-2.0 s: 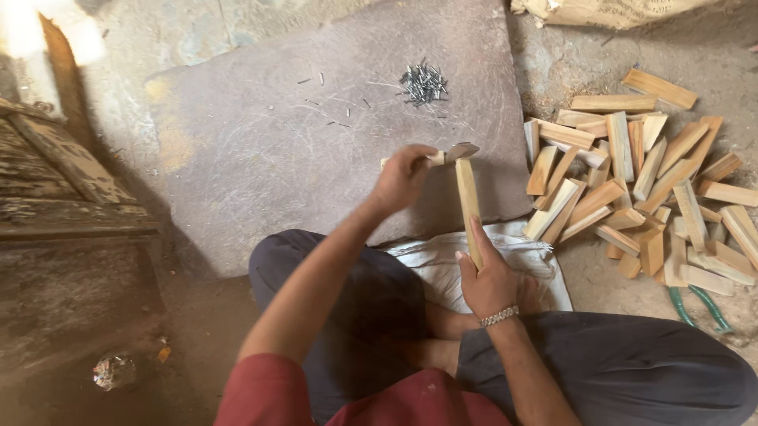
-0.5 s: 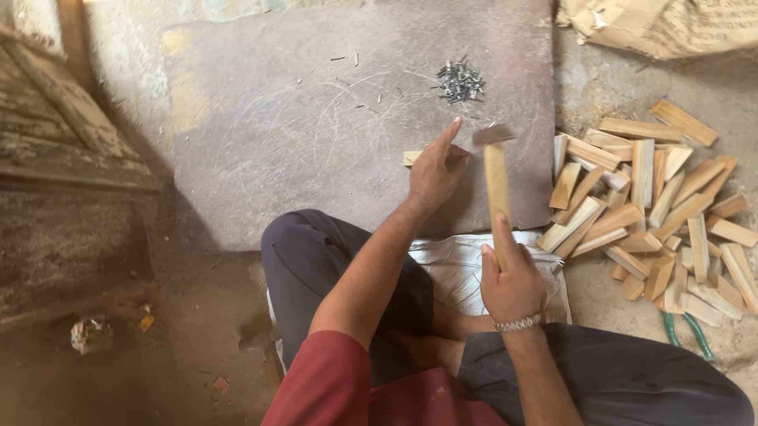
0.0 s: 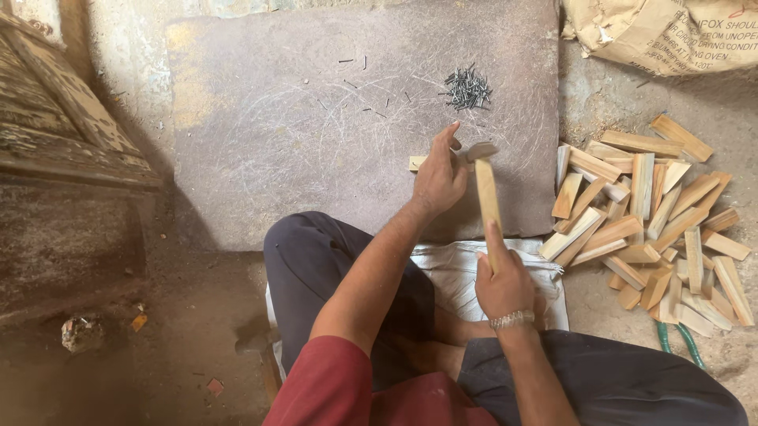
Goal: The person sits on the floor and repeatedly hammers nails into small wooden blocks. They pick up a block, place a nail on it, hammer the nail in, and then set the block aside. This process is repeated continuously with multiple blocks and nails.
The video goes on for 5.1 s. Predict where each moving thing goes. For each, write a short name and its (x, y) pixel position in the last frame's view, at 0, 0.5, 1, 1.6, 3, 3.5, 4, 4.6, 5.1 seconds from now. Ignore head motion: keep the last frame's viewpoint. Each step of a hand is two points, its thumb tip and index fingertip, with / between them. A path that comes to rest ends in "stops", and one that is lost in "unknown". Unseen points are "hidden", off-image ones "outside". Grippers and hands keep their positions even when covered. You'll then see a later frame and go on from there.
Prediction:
wooden-handled hammer: (487, 195) (510, 237) (498, 260) hidden (515, 238) (519, 235) (518, 230) stops
pale wooden block: (431, 163) (450, 153) (723, 62) outside hidden hidden hidden hidden hidden
tan wooden block: (641, 143) (641, 143) (641, 143) (645, 132) (443, 169) (452, 165) (440, 166) stops
small metal nail: hidden hidden hidden hidden hidden hidden hidden (433, 91) (426, 125)
left hand: (460, 163)/(455, 119) (434, 160)/(436, 152) (722, 95)/(727, 77) (615, 160)/(635, 122) (430, 184)/(430, 167) (451, 169)/(449, 166) (474, 125)/(468, 125) (430, 94)/(427, 97) (429, 128)/(427, 128)
right hand: (485, 251)/(501, 221) (491, 278)/(513, 247) (489, 274)/(504, 245) (499, 270)/(510, 240) (493, 275)/(519, 247) (495, 273)/(520, 243) (497, 272)/(521, 243) (490, 272)/(515, 242) (488, 270)/(520, 240)

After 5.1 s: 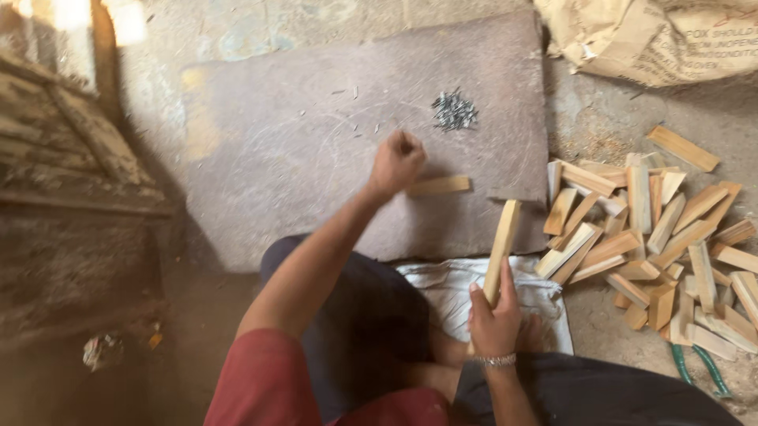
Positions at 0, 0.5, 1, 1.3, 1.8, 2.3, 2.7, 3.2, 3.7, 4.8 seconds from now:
wooden-handled hammer: (501, 246) (472, 219) (500, 252) (501, 251) (493, 228) (502, 197) (479, 217) (507, 255) (513, 250) (494, 234)
tan wooden block: (438, 186) (438, 186) (423, 187) (422, 187) (424, 187) (428, 185) (429, 181) (440, 182) (452, 183) (447, 185)
small metal nail: (417, 147) (421, 217) (449, 177) (451, 177) (452, 178) hidden hidden hidden hidden hidden
left hand: (420, 149)/(418, 150) (419, 222)/(426, 219) (451, 176)/(457, 171) (451, 174)/(457, 169) (454, 180)/(454, 160) (453, 184)/(437, 142) (439, 180)/(434, 143) (434, 165)/(418, 162) (449, 196)/(439, 178) (445, 182)/(453, 177)
right hand: (476, 285)/(509, 256) (459, 271)/(480, 234) (477, 295)/(506, 261) (478, 292)/(506, 257) (475, 282)/(499, 250) (483, 266)/(507, 236) (469, 278)/(487, 241) (483, 298)/(512, 266) (487, 294)/(518, 260) (473, 285)/(499, 252)

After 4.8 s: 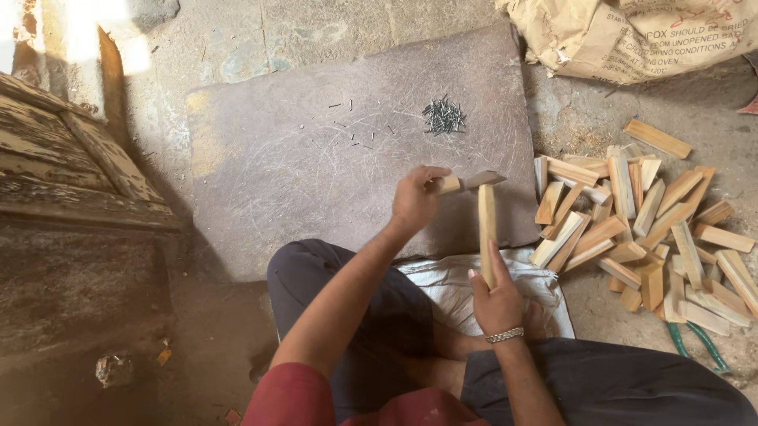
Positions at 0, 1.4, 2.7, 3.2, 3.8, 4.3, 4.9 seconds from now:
wooden-handled hammer: (487, 225) (478, 208) (480, 211) (484, 209) (489, 194) (509, 188) (501, 244)
left hand: (438, 180)/(445, 175) (455, 184)/(447, 156) (463, 186)/(439, 149) (462, 188)/(444, 152) (460, 187)/(443, 150) (451, 187)/(429, 149) (425, 193)/(429, 189)
right hand: (471, 274)/(493, 241) (477, 266)/(491, 229) (480, 264)/(491, 228) (482, 264)/(493, 228) (479, 257)/(494, 224) (487, 249)/(507, 221) (485, 282)/(506, 254)

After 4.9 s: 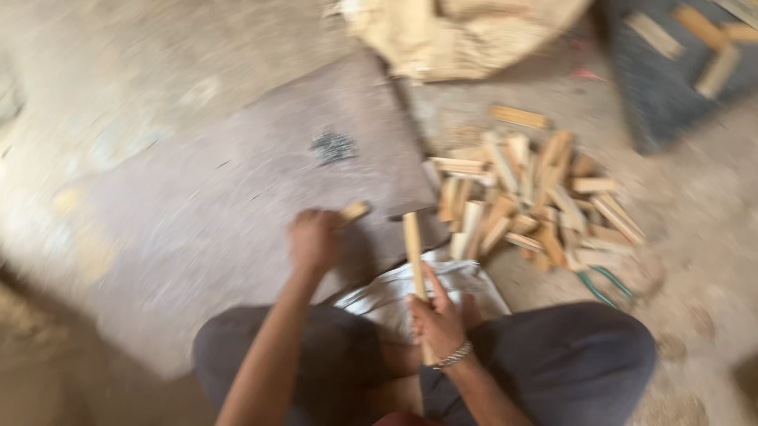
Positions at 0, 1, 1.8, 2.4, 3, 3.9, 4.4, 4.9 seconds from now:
wooden-handled hammer: (416, 260) (425, 323) (406, 266) (407, 263) (410, 257) (386, 262) (405, 271) (399, 266)
whitish wooden block: (502, 166) (511, 183) (343, 215) (337, 218) (338, 221) (323, 230) (323, 227) (317, 223)
left hand: (337, 228)/(340, 223) (495, 175)/(513, 166) (334, 237)/(332, 224) (324, 231)/(318, 219) (330, 168)/(326, 167) (329, 225)/(335, 218) (336, 216)/(340, 205) (337, 212)/(339, 204)
right hand: (409, 301)/(424, 268) (419, 293)/(416, 271) (400, 302)/(415, 267) (399, 301)/(416, 267) (402, 294)/(418, 259) (380, 306)/(395, 264) (407, 303)/(411, 272) (397, 298)/(407, 264)

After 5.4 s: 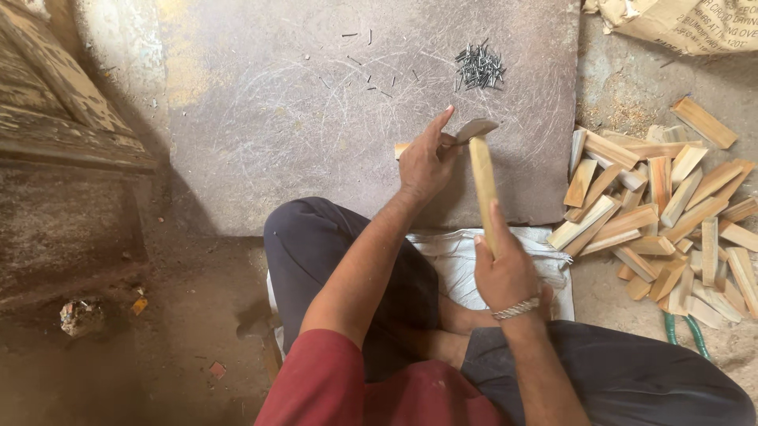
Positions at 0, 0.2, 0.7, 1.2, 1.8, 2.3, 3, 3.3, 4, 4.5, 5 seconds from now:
wooden-handled hammer: (483, 181) (523, 159) (508, 215) (517, 222) (517, 220) (512, 214) (516, 212) (526, 217) (527, 214) (497, 181) (494, 184)
whitish wooden block: (424, 147) (427, 148) (427, 143) (444, 154) (461, 144) (461, 144) (444, 142) (445, 142) (440, 142) stops
small metal nail: hidden hidden hidden hidden (457, 94) (452, 98) (459, 141) (461, 139) (460, 139) hidden hidden
left hand: (460, 148)/(450, 105) (459, 148)/(446, 102) (449, 154)/(454, 112) (428, 144)/(406, 130) (459, 98)/(447, 100) (452, 96)/(445, 98) (460, 141)/(465, 135) (462, 138)/(471, 127) (464, 138)/(471, 129) (465, 143)/(449, 96) (452, 148)/(444, 97)
right hand: (482, 238)/(501, 202) (506, 229)/(536, 195) (494, 267)/(518, 230) (497, 273)/(525, 237) (499, 271)/(526, 237) (494, 268)/(520, 234) (499, 259)/(528, 222) (508, 264)/(533, 229) (507, 261)/(539, 224) (493, 233)/(511, 193) (491, 238)/(508, 203)

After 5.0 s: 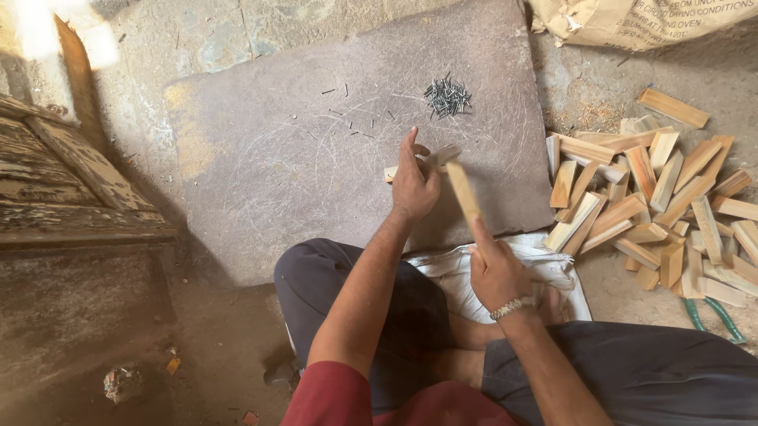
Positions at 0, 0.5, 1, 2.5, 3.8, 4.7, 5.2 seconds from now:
wooden-handled hammer: (467, 199) (493, 250) (495, 254) (501, 240) (504, 229) (464, 208) (500, 239)
whitish wooden block: (411, 172) (417, 169) (694, 63) hidden hidden hidden hidden
cream wooden block: (663, 148) (663, 148) (663, 148) (421, 195) (416, 170) (416, 170) (408, 173)
small metal nail: hidden hidden hidden hidden (437, 107) (416, 181) (430, 162)
left hand: (429, 170)/(411, 127) (408, 177)/(408, 157) (664, 89)/(659, 84) (397, 195)/(405, 185) (440, 111)/(431, 113) (414, 184)/(415, 179) (428, 162)/(433, 151)
right hand: (474, 250)/(483, 215) (481, 288)/(494, 255) (488, 274)/(497, 242) (488, 275)/(507, 242) (490, 270)/(510, 239) (457, 257)/(475, 220) (501, 275)/(508, 241)

